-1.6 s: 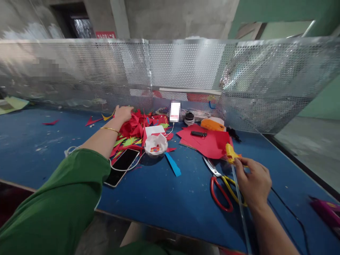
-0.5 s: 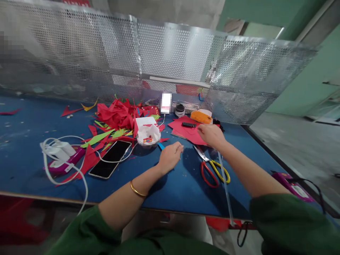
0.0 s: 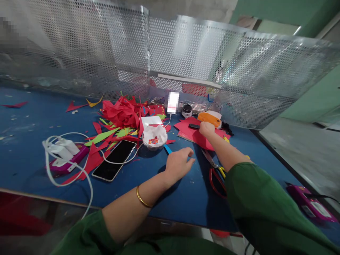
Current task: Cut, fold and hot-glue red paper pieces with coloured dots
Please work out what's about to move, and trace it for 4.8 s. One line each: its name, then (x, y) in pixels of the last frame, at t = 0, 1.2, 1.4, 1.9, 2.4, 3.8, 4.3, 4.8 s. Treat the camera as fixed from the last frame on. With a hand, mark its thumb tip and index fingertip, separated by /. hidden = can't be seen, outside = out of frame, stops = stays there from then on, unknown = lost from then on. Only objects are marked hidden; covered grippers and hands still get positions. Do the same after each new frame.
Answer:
red paper sheet: hidden hidden hidden (189, 123) (198, 120) (183, 179) (185, 178) (185, 177)
small black stapler: (194, 126) (200, 126) (199, 126) (205, 128) stops
left hand: (193, 158)/(193, 157) (193, 163)/(192, 162) (193, 163)/(192, 162) (193, 164)/(192, 161) (192, 161)/(192, 162) (171, 169)/(173, 162) (171, 195)/(170, 194) (166, 187)/(165, 189)
right hand: (196, 131)/(198, 126) (197, 137)/(196, 132) (197, 138)/(196, 133) (196, 137)/(196, 132) (206, 116)/(205, 117) (195, 196)/(188, 190) (200, 199)/(192, 193) (204, 194)/(201, 196)

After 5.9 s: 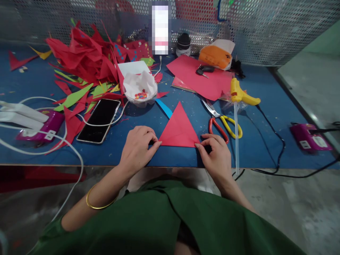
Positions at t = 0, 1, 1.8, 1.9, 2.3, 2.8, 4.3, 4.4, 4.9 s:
red paper sheet: (179, 129) (179, 128) (180, 128) (180, 128) (180, 130) (179, 129) (190, 133) (186, 131) (172, 116)
left hand: (159, 141)/(156, 144) (182, 162)/(184, 145) (185, 170)/(185, 146) (184, 169)/(184, 146) (171, 168)/(169, 146) (167, 149)/(167, 144) (196, 131)/(191, 121) (194, 129)/(189, 122) (174, 109)/(172, 105)
right hand: (198, 143)/(200, 146) (198, 143)/(201, 147) (191, 161)/(188, 144) (184, 163)/(184, 145) (183, 164)/(184, 144) (185, 151)/(180, 144) (218, 134)/(211, 134) (214, 132)/(208, 132) (225, 140)/(223, 134)

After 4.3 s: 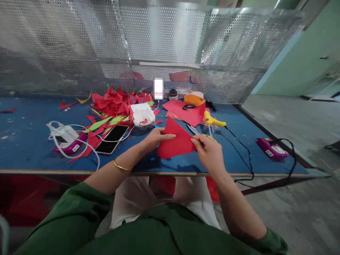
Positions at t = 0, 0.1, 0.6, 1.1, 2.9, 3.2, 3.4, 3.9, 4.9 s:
red paper sheet: (175, 140) (173, 139) (164, 131) (166, 132) (164, 129) (163, 129) (163, 129) (160, 125) (149, 119)
scissors with red and yellow handles: (198, 134) (198, 134) (198, 134) (198, 134) (195, 136) (195, 137) (197, 137) (194, 116) (193, 123)
left hand: (177, 136)/(177, 134) (177, 136)/(176, 135) (165, 126)/(164, 125) (167, 127)/(167, 126) (165, 125)/(164, 124) (164, 124)/(163, 122) (164, 123)/(163, 123) (161, 119)/(160, 119) (150, 115)/(148, 114)
right hand: (192, 139)/(189, 141) (190, 138)/(188, 140) (202, 147)/(202, 144) (197, 158)/(196, 153) (200, 142)/(201, 137) (192, 138)/(196, 136) (196, 142)/(198, 141) (191, 122)/(191, 116) (204, 113)/(181, 129)

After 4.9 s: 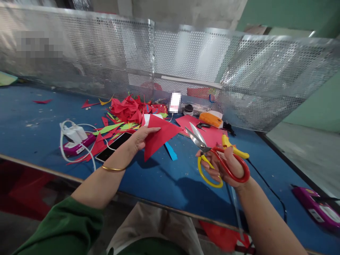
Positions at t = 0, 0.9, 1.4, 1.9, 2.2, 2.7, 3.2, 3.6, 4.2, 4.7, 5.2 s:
red paper sheet: (160, 134) (160, 135) (160, 135) (161, 136) (163, 139) (163, 139) (163, 139) (164, 139) (165, 144) stops
scissors with red and yellow handles: (214, 156) (214, 157) (214, 158) (213, 158) (212, 160) (212, 161) (212, 161) (211, 162) stops
left hand: (162, 130)/(161, 128) (161, 130)/(161, 128) (161, 130)/(161, 128) (163, 132)/(162, 130) (165, 136)/(165, 133) (166, 136)/(165, 133) (167, 137)/(165, 134) (166, 136)/(165, 133) (170, 141)/(169, 138) stops
right hand: (231, 145)/(195, 155) (226, 146)/(195, 158) (225, 145)/(196, 158) (224, 145)/(195, 158) (220, 147)/(193, 161) (219, 146)/(193, 162) (213, 147)/(192, 161) (209, 151)/(192, 161) (213, 151)/(192, 166) (214, 150)/(190, 166) (211, 150)/(190, 166)

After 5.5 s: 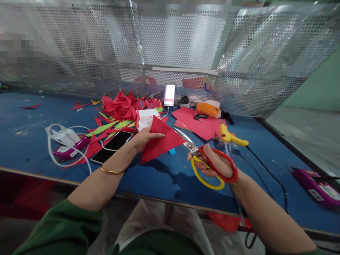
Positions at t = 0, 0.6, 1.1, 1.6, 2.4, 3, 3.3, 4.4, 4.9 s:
red paper sheet: (161, 140) (160, 137) (159, 136) (164, 144) (166, 147) (168, 150) (169, 151) (171, 155) (173, 159)
scissors with red and yellow handles: (205, 156) (212, 152) (215, 154) (209, 157) (205, 158) (204, 158) (204, 158) (201, 159) (201, 160)
left hand: (166, 136)/(164, 133) (163, 132)/(162, 130) (163, 131)/(160, 129) (169, 140)/(168, 136) (171, 142)/(170, 138) (173, 143)/(172, 141) (174, 145)/(173, 143) (176, 150)/(175, 149) (178, 154)/(179, 153)
right hand: (203, 143)/(188, 160) (222, 135)/(193, 154) (221, 135)/(195, 158) (208, 141)/(189, 160) (202, 144)/(185, 161) (210, 143)/(201, 169) (204, 143)/(199, 169) (202, 144)/(191, 163) (198, 145)/(184, 161)

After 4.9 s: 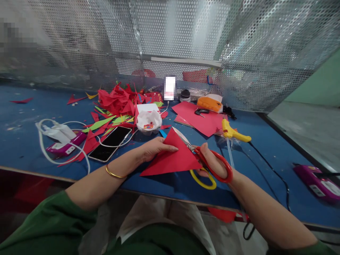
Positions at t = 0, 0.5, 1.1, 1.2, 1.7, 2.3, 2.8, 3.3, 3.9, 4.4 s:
red paper sheet: (173, 155) (173, 156) (172, 152) (166, 138) (162, 137) (165, 137) (163, 151) (160, 148) (166, 143) (166, 129)
scissors with red and yellow handles: (203, 157) (202, 157) (206, 146) (204, 144) (197, 151) (196, 154) (196, 154) (196, 154) (196, 154) (197, 151)
left hand: (179, 150)/(179, 149) (180, 153)/(179, 151) (176, 146)/(177, 144) (169, 132)/(168, 130) (167, 130)/(165, 127) (167, 133)/(167, 131) (164, 140)/(169, 138) (158, 140)/(164, 137) (171, 135)/(171, 131) (168, 129)/(166, 127)
right hand: (201, 142)/(185, 157) (204, 142)/(186, 159) (198, 138)/(195, 141) (192, 142)/(199, 135) (197, 148)/(199, 146) (180, 130)/(184, 136) (157, 102)/(159, 105) (138, 99)/(141, 98) (181, 141)/(183, 141) (204, 153)/(204, 149)

